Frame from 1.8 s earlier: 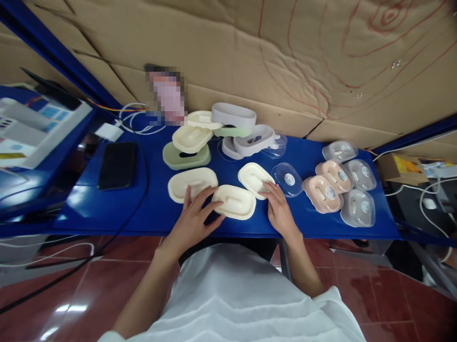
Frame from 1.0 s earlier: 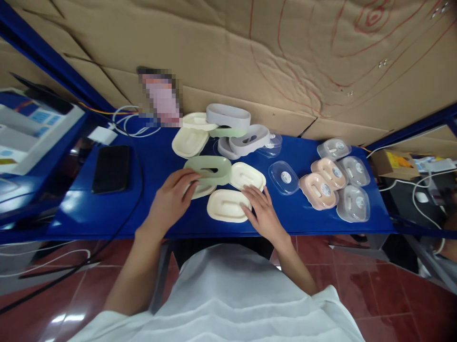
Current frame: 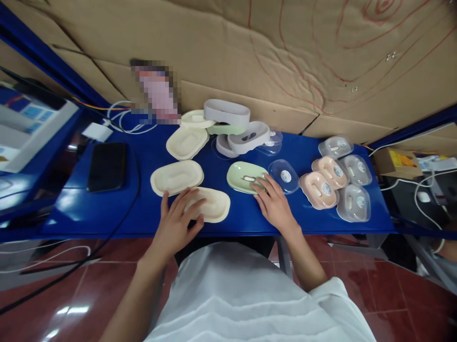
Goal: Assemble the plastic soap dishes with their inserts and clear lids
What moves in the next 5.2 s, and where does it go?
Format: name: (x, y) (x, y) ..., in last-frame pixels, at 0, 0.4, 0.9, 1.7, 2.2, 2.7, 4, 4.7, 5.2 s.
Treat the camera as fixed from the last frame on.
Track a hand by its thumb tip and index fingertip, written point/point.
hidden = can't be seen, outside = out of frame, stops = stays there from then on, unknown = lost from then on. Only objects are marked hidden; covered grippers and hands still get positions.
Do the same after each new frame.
cream soap dish base: (208, 204) (204, 198) (194, 196) (194, 196) (194, 196) (194, 196) (237, 200) (241, 204) hidden
green slotted insert: (248, 178) (253, 179) (250, 183) (247, 187) (246, 187) (249, 188) (300, 157) stops
lavender slotted insert: (248, 137) (248, 137) (248, 137) (248, 137) (248, 137) (248, 137) (250, 153) (241, 191) (252, 190)
clear lid with sticker: (283, 176) (283, 176) (283, 176) (247, 184) (246, 185) (249, 187) (301, 155) stops
left hand: (200, 214)/(207, 201) (205, 206)/(218, 193) (238, 197)/(245, 192) (235, 199)/(239, 178) (234, 201)/(236, 186) (238, 203)/(239, 190) (227, 214)/(235, 208) (226, 209)/(235, 201) (237, 207)/(247, 201)
right hand: (257, 196)/(249, 185) (267, 197)/(255, 186) (258, 204)/(251, 192) (261, 202)/(248, 190) (250, 202)/(239, 190) (260, 205)/(244, 193) (259, 167)/(253, 163) (243, 211)/(235, 202) (255, 208)/(249, 195)

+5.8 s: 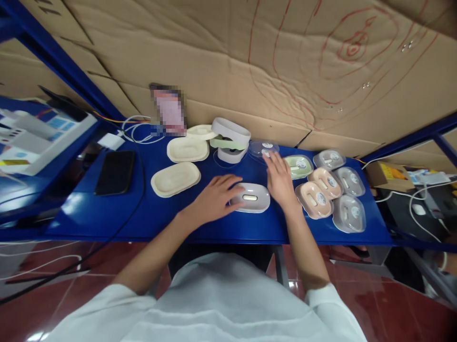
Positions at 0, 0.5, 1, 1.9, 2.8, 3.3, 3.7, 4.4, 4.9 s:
cream soap dish base: (176, 179) (176, 179) (176, 179) (176, 179) (176, 179) (184, 185) (215, 200) (214, 207) (214, 207)
green slotted insert: (298, 167) (298, 167) (298, 167) (298, 159) stops
lavender slotted insert: (250, 198) (232, 201) (233, 204) (231, 200) (276, 166) stops
lavender slotted insert: (231, 155) (231, 155) (231, 155) (231, 155) (231, 155) (231, 155) (231, 155) (231, 156) (226, 195)
clear lid with sticker: (298, 165) (298, 165) (298, 165) (299, 157) stops
clear lid with sticker: (264, 151) (257, 163) (232, 196) (232, 197) (277, 164) stops
clear lid with sticker: hidden (257, 168) (252, 179) (252, 179) (252, 179) (256, 178) stops
left hand: (242, 201)/(245, 193) (224, 214)/(223, 205) (224, 220)/(221, 197) (225, 217)/(219, 190) (254, 169)/(269, 162) (193, 201)/(200, 188) (213, 205)/(220, 194) (231, 168)/(234, 158) (205, 211)/(213, 199)
right hand: (269, 172)/(261, 156) (256, 168)/(258, 156) (251, 207)/(242, 196) (281, 179)/(281, 170) (258, 201)/(263, 185) (257, 196)/(256, 181) (241, 208)/(233, 196) (245, 207)/(240, 196) (243, 212)/(250, 190)

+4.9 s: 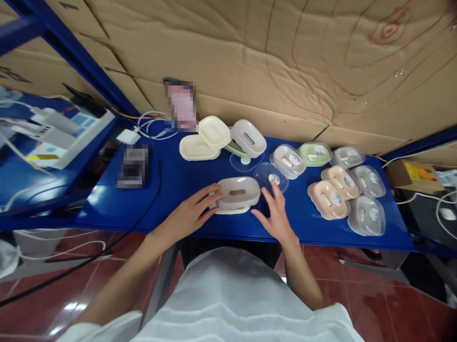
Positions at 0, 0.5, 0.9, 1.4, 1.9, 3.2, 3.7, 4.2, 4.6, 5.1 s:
lavender slotted insert: (238, 192) (232, 196) (232, 197) (227, 197) (226, 203) (232, 223) (229, 221) (230, 226) (234, 219) (231, 223)
lavender slotted insert: (248, 138) (248, 138) (248, 138) (248, 138) (239, 180) (231, 183) stops
clear lid with sticker: (271, 178) (271, 178) (271, 178) (271, 178) (271, 178) (233, 220) (230, 218) (231, 223) (234, 217) (232, 221)
left hand: (217, 207)/(225, 195) (222, 212)/(221, 202) (222, 214)/(222, 204) (215, 212)/(216, 206) (216, 220)/(216, 211) (227, 237)/(226, 212) (225, 235)/(225, 211) (225, 240)/(225, 216) (226, 237)/(227, 212) (224, 241)/(225, 213)
right hand: (254, 209)/(263, 187) (247, 212)/(241, 201) (249, 212)/(239, 204) (269, 166)/(272, 149) (260, 204)/(252, 197) (242, 242)/(236, 226) (242, 238)/(233, 225) (243, 247)/(231, 235) (239, 238)/(233, 222) (240, 240)/(229, 228)

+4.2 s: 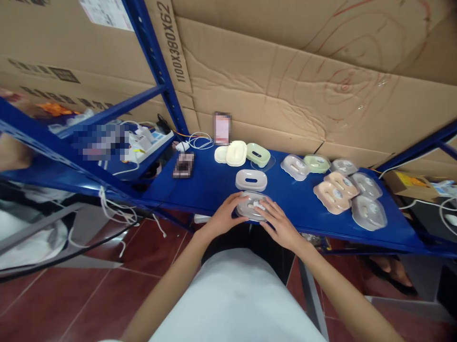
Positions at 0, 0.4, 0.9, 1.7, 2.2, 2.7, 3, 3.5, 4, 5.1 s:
lavender slotted insert: (252, 206) (255, 203) (253, 206) (253, 205) (283, 196) stops
clear lid with sticker: (253, 204) (255, 201) (253, 203) (253, 203) (283, 194) stops
left hand: (247, 219)/(249, 198) (248, 217)/(250, 196) (247, 218)/(248, 197) (247, 217)/(249, 196) (244, 208)/(249, 194) (243, 207)/(247, 200) stops
right hand: (263, 223)/(254, 208) (259, 217)/(255, 202) (260, 219)/(252, 204) (260, 218)/(251, 204) (285, 209)/(284, 194) stops

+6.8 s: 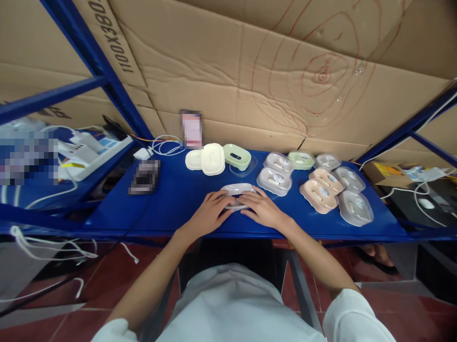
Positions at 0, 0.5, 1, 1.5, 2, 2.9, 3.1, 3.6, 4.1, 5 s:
cream soap dish base: (213, 159) (212, 159) (214, 178) (237, 188) (233, 184) (220, 186) (214, 186) (225, 193) hidden hidden
lavender slotted insert: (238, 195) (239, 195) (249, 193) (256, 192) (252, 195) (245, 197) (251, 191) (242, 193) (233, 195) (236, 199)
clear lid with sticker: (245, 167) (245, 167) (245, 167) (245, 167) (245, 167) (245, 167) (245, 167) (245, 167) (245, 167) (238, 193)
left hand: (233, 210)/(236, 207) (219, 185)/(224, 176) (216, 193)/(220, 189) (219, 206)/(227, 201) (219, 203)/(226, 196) (207, 197)/(212, 192) (206, 202)/(209, 196) (226, 206)/(230, 189) (221, 208)/(228, 198) (222, 212)/(230, 195)
right hand: (241, 213)/(234, 202) (243, 208)/(237, 200) (255, 206)/(247, 197) (262, 207)/(260, 186) (262, 206)/(256, 198) (259, 208)/(251, 197) (263, 204)/(259, 193) (256, 206)/(248, 198) (246, 202)/(237, 196) (259, 196)/(261, 188)

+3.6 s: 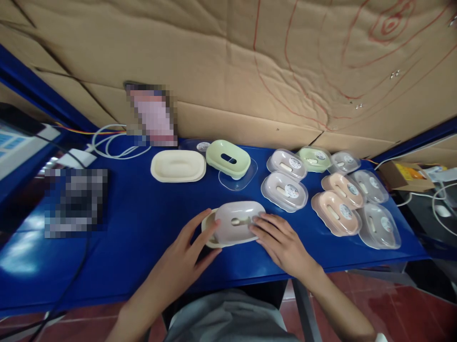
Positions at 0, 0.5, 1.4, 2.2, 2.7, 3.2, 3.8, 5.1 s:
cream soap dish base: (179, 166) (179, 166) (179, 166) (179, 166) (179, 166) (218, 188) (231, 195) (234, 206)
lavender slotted insert: (239, 222) (226, 228) (230, 232) (234, 240) (242, 236) (324, 171) (319, 181) (319, 181)
clear lid with sticker: (239, 176) (239, 176) (232, 225) (235, 236) (243, 232) (324, 169) (321, 179) (321, 179)
left hand: (216, 244)/(220, 222) (208, 248)/(218, 232) (210, 252)/(221, 230) (221, 260)/(223, 235) (217, 244)/(220, 211) (229, 213)/(243, 204) (227, 212)/(236, 197) (232, 218)/(235, 201)
right hand: (259, 239)/(247, 229) (244, 241)/(231, 231) (265, 238)/(267, 220) (254, 261)/(239, 252) (255, 261)/(248, 241) (323, 182)/(333, 169) (273, 201)/(265, 198) (246, 227)/(246, 216)

